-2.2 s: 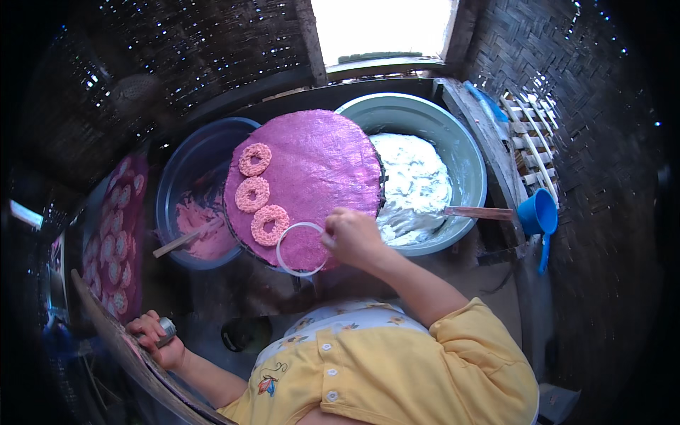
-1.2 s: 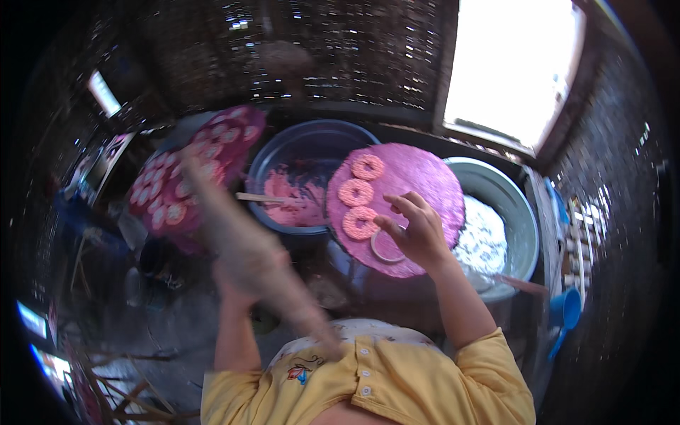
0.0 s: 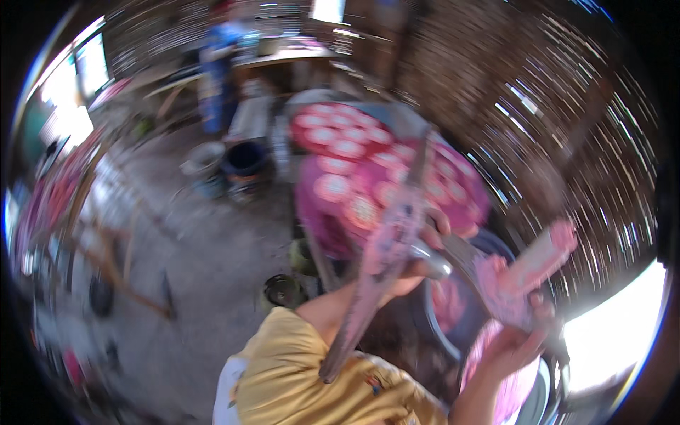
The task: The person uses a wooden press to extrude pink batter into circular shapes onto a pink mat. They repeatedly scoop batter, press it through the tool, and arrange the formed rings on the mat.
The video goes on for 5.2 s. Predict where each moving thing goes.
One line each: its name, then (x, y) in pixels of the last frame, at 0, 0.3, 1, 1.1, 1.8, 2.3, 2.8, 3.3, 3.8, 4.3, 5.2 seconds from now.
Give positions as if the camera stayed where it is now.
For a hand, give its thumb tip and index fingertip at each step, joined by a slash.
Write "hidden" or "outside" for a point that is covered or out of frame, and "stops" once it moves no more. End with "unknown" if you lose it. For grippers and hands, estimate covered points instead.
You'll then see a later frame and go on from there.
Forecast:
wooden press bar with metal barrel: (391, 244) (342, 229) (355, 276) (365, 279) (375, 274) (382, 269) (356, 266) (369, 270) (375, 266) (354, 266) (437, 327)
wooden press plunger: (505, 287) (430, 270) (394, 298) (398, 305) (405, 300) (410, 296) (385, 292) (395, 298) (400, 296) (390, 298) hidden
flat wooden spatula with pink batter: hidden hidden hidden hidden (468, 294) (446, 277) (445, 284) (440, 288) (436, 279) (449, 272) (514, 366)
left hand: (419, 271)/(431, 230) (379, 239)/(371, 202) (374, 291)/(381, 262) (380, 292)/(390, 268) (396, 261)/(402, 268) (391, 275)/(409, 269) (380, 250)/(375, 276) (383, 277)/(392, 269) (376, 285)/(391, 270) (364, 287)/(378, 272) (436, 340)/(450, 309)
right hand: (541, 326)/(549, 308) (455, 268)/(454, 268) (452, 313)/(451, 313) (460, 313)/(460, 309) (461, 312)/(460, 312) (443, 280)/(431, 295) (440, 305)/(439, 306) (431, 306)/(431, 306) (428, 296)/(427, 295) (441, 290)/(443, 286) (521, 378)/(524, 361)

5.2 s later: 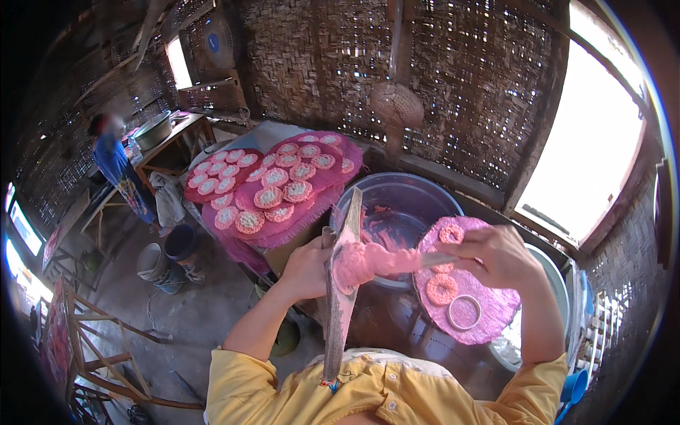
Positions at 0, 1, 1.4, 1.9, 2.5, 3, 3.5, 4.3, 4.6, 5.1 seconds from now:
wooden press bar with metal barrel: (343, 271) (343, 261) (344, 260) (312, 242) (347, 255) (305, 234) (314, 228) (318, 245) (239, 247) (263, 271)
wooden press plunger: hidden (328, 301) (331, 297) (335, 292) (330, 296) (330, 285) (348, 270) (346, 288) (310, 286) (360, 305)
flat wooden spatula with pink batter: (423, 259) (410, 247) (400, 253) (405, 249) (397, 247) (406, 217) (398, 229) (367, 255) (385, 230) (366, 232)
left hand: (348, 281)/(346, 250) (348, 268)/(345, 243) (347, 263)/(344, 243) (321, 230)/(323, 220) (352, 267)/(345, 242) (330, 248)/(328, 224) (325, 228)/(325, 217) (319, 232)/(322, 227) (269, 254)/(263, 241) (303, 296)/(288, 226)
right hand: (454, 265)/(440, 249) (436, 255)/(424, 234) (421, 264)/(405, 247) (428, 254)/(427, 236) (409, 251)/(402, 234) (441, 232)/(437, 212) (413, 249)/(417, 237) (379, 266)/(381, 254) (394, 251)/(396, 239) (426, 287)/(350, 307)

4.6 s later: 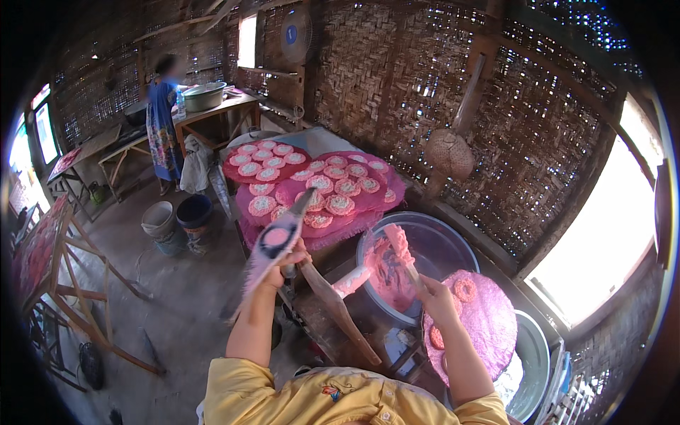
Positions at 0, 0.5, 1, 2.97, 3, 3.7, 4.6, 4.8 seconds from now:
thin ring mold: (458, 360) (458, 360) (458, 360) (458, 360) (458, 360) (458, 360) (450, 365) (466, 343)
wooden press bar with metal barrel: (275, 238) (310, 270) (412, 329) (480, 337) (480, 337) (475, 335) (400, 294) (404, 299)
wooden press plunger: (333, 296) (391, 326) (486, 344) (500, 335) (500, 335) (491, 338) (388, 271) (391, 274)
flat wooden spatula with pink batter: (408, 266) (400, 261) (391, 256) stops
left hand: (304, 255)/(300, 240) (342, 304)/(348, 236) (410, 349)/(422, 327) (465, 256)/(476, 267) (466, 255)/(477, 267) (464, 251)/(486, 261) (428, 254)/(424, 237) (428, 255)/(424, 239)
right hand: (414, 287)/(418, 277) (450, 323)/(377, 325) (458, 376)/(497, 322) (505, 382)/(487, 386) (504, 382)/(489, 385) (491, 388)/(482, 377) (470, 367)/(471, 372) (483, 349)/(483, 354)

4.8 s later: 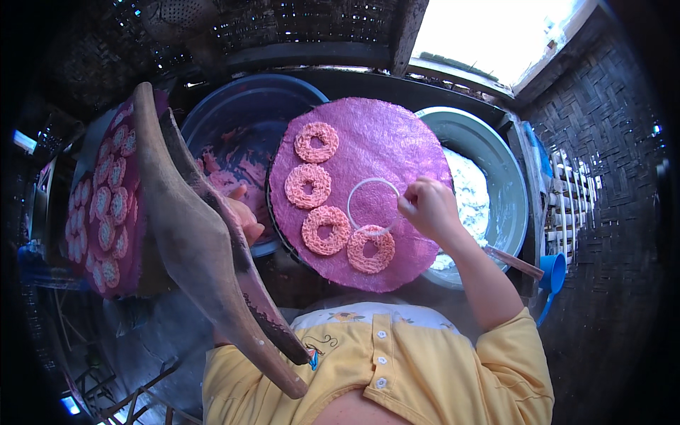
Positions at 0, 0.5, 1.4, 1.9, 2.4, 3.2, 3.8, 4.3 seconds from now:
thin ring mold: (374, 206) (364, 200) (355, 203) (355, 203) (355, 203) (366, 200) (367, 195) (367, 153)
wooden press bar with metal barrel: (236, 244) (260, 237) (392, 180) (365, 171) (361, 194) (266, 244) (265, 246) (252, 256)
wooden press plunger: (194, 240) (215, 232) (415, 158) (383, 152) (382, 184) (222, 225) (221, 228) (208, 236)
left hand: (211, 172)/(200, 148) (245, 190)/(236, 166) (290, 74)/(330, 59) (265, 76)/(299, 61) (255, 99)/(294, 87) (252, 205)/(232, 186) (251, 212)/(232, 192) (244, 236)/(224, 238)
right hand: (403, 202)/(408, 206) (388, 192)/(400, 194) (465, 197)/(450, 228) (432, 185)/(432, 204) (425, 215)/(426, 230) (391, 190)/(400, 190) (396, 183)/(402, 184) (391, 146)/(397, 147)

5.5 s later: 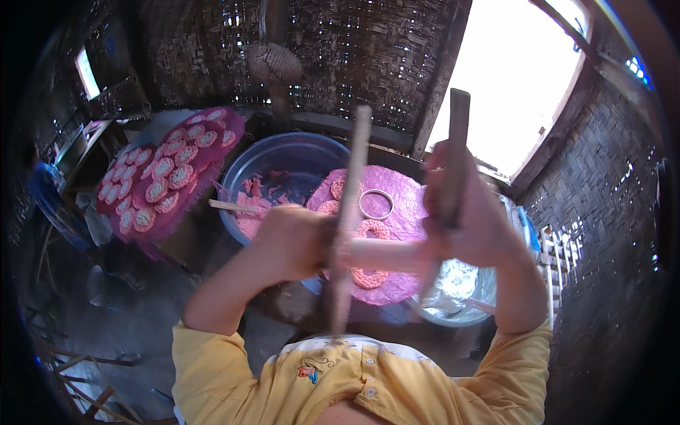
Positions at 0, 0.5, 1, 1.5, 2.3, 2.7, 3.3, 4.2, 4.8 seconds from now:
wooden press bar with metal barrel: (340, 251) (144, 221) (111, 260) (139, 246) (143, 244) (177, 232) (269, 247) (272, 229) (260, 224)
wooden press plunger: (433, 242) (239, 173) (177, 259) (187, 254) (187, 251) (204, 249) (250, 291) (253, 278) (248, 272)
flat wooden spatula with pink batter: (237, 207) (241, 210) (245, 213) (291, 226) (280, 229) (291, 218) (337, 232) (322, 225) (341, 210)
left hand: (325, 246)/(320, 233) (149, 228)/(159, 197) (125, 271)/(125, 252) (160, 263)/(152, 243) (168, 257)/(155, 239) (186, 238)/(186, 221) (277, 258)/(277, 228) (274, 245)/(271, 214) (263, 237)/(260, 210)
right hand: (442, 218)/(441, 157) (303, 176)/(317, 150) (241, 202)/(246, 217) (285, 222)/(300, 244) (275, 223)/(275, 233) (294, 230)/(288, 241) (337, 241)/(338, 218) (325, 230)/(320, 217) (339, 209)/(341, 200)

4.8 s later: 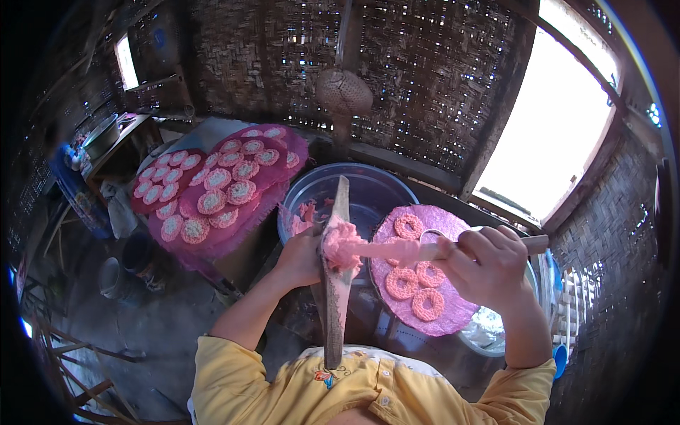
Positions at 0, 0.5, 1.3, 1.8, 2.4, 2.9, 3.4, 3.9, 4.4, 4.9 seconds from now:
wooden press bar with metal barrel: (337, 255) (332, 249) (347, 254) (323, 242) (284, 215) (297, 210) (208, 228) (135, 314) (137, 316) (174, 275)
wooden press plunger: (320, 301) hidden hidden hidden (325, 267) (329, 278) (282, 280) (213, 330) (217, 333) (270, 312)
flat wooden spatula with pink batter: (425, 251) (403, 256) (404, 253) (387, 249) (381, 252) (363, 251) (354, 252) (312, 219) stops
left hand: (340, 268)/(338, 241) (337, 267)/(338, 236) (347, 271)/(347, 242) (325, 253)/(324, 229) (308, 225)/(311, 210) (307, 222)/(312, 206) (234, 242)/(231, 230) (146, 319)/(144, 305) (153, 323)/(150, 307) (193, 296)/(193, 272)
right hand: (446, 254)/(453, 247) (424, 257)/(428, 251) (413, 260)/(428, 251) (404, 263)/(405, 256) (400, 263)/(405, 261) (379, 255)/(387, 246) (360, 265)/(362, 260) (339, 313)/(343, 311) (334, 309)/(339, 305) (341, 263)/(338, 243)

